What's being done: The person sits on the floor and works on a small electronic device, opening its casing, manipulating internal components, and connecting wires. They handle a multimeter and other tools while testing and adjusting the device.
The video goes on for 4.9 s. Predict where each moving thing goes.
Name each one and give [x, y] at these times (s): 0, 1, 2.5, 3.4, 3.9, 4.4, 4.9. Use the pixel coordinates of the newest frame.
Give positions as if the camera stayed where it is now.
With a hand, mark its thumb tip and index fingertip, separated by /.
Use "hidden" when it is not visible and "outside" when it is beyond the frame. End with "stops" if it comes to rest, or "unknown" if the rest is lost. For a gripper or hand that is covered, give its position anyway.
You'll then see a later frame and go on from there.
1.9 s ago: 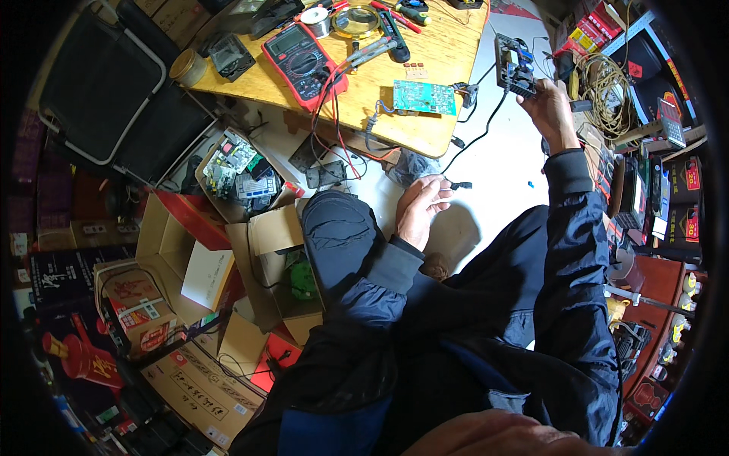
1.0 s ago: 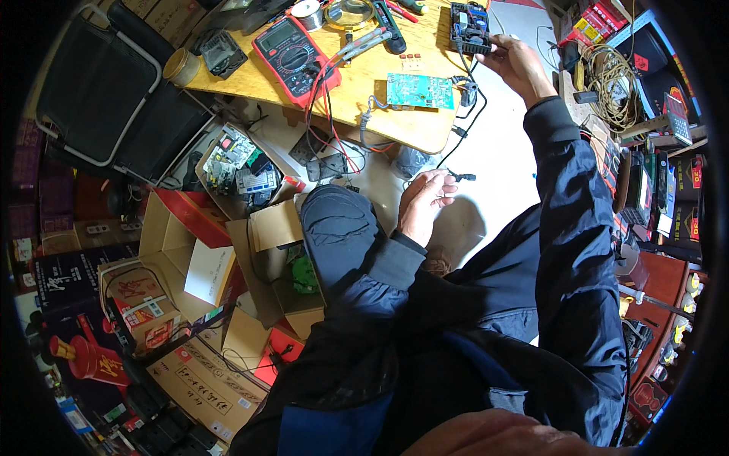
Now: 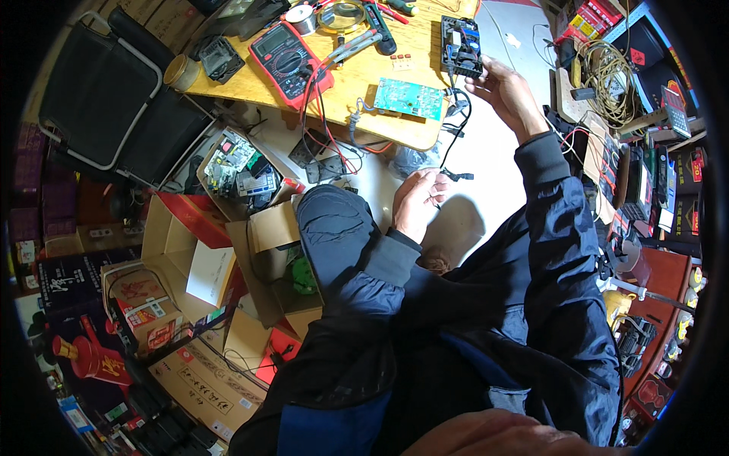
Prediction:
open black charger with circuit board and cord: [461, 47] [460, 46] outside [403, 1] hidden hidden hidden
left hand: [429, 175]/[437, 171] [425, 174]/[435, 173] [423, 174]/[431, 172] [422, 174]/[431, 170] [369, 203]/[386, 188] [258, 268]/[270, 239] [283, 226]/[296, 200]
right hand: [486, 60]/[473, 60] [487, 63]/[473, 58] outside/[443, 2] [484, 37]/[478, 34] [498, 156]/[488, 152] [464, 194]/[458, 194] [448, 224]/[448, 209]

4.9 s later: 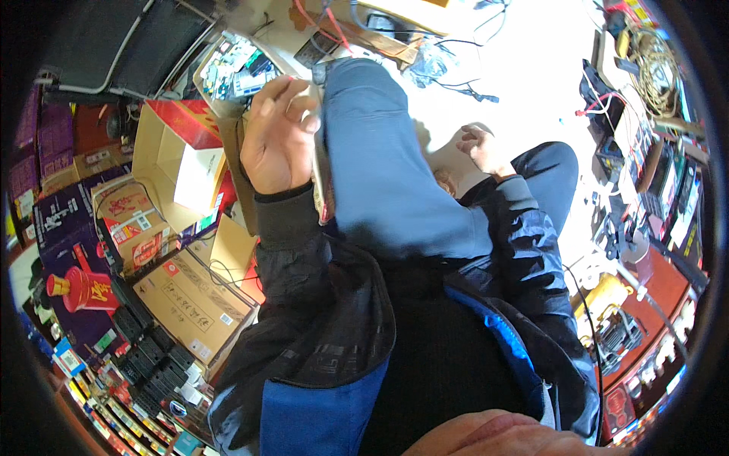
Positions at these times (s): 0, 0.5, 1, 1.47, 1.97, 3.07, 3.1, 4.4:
brown cardboard box with green bag inside: [279, 182] [303, 168] [312, 168] [314, 165] [315, 163] [310, 168] [310, 168] [283, 221]
black plastic device casing: hidden [271, 154] [271, 154] [271, 154] [300, 132] [311, 186] [311, 186] hidden
left hand: [260, 111]/[280, 84] [371, 205]/[348, 177] [315, 179]/[316, 168] [262, 94]/[262, 79] [314, 137]/[307, 121] [292, 205]/[279, 197] [292, 206]/[281, 199] [202, 163]/[175, 158]
right hand: [462, 144]/[464, 128] [472, 61]/[459, 52] [362, 171]/[361, 158] [354, 118]/[349, 97] [357, 120]/[351, 96] [343, 123]/[349, 119] [344, 123]/[350, 119] [272, 173]/[266, 163]

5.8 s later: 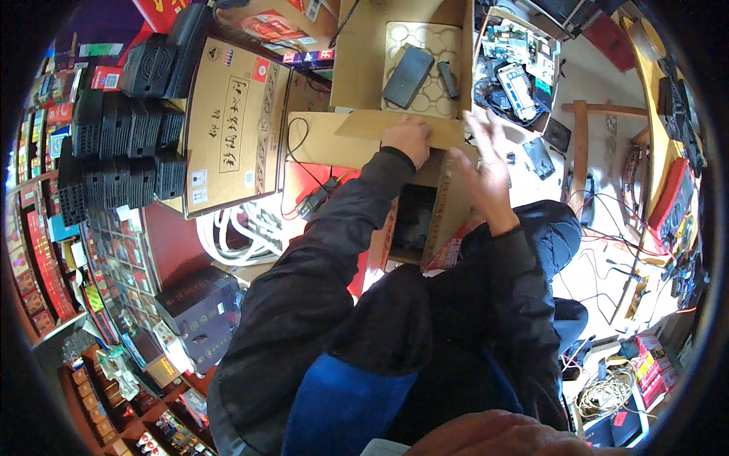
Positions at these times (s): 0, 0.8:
large cardboard box with red and white flaps: [401, 71] [415, 41]
left hand: [422, 141]/[427, 131] [414, 126]/[418, 110]
right hand: [459, 155]/[470, 122] [515, 152]/[518, 143]

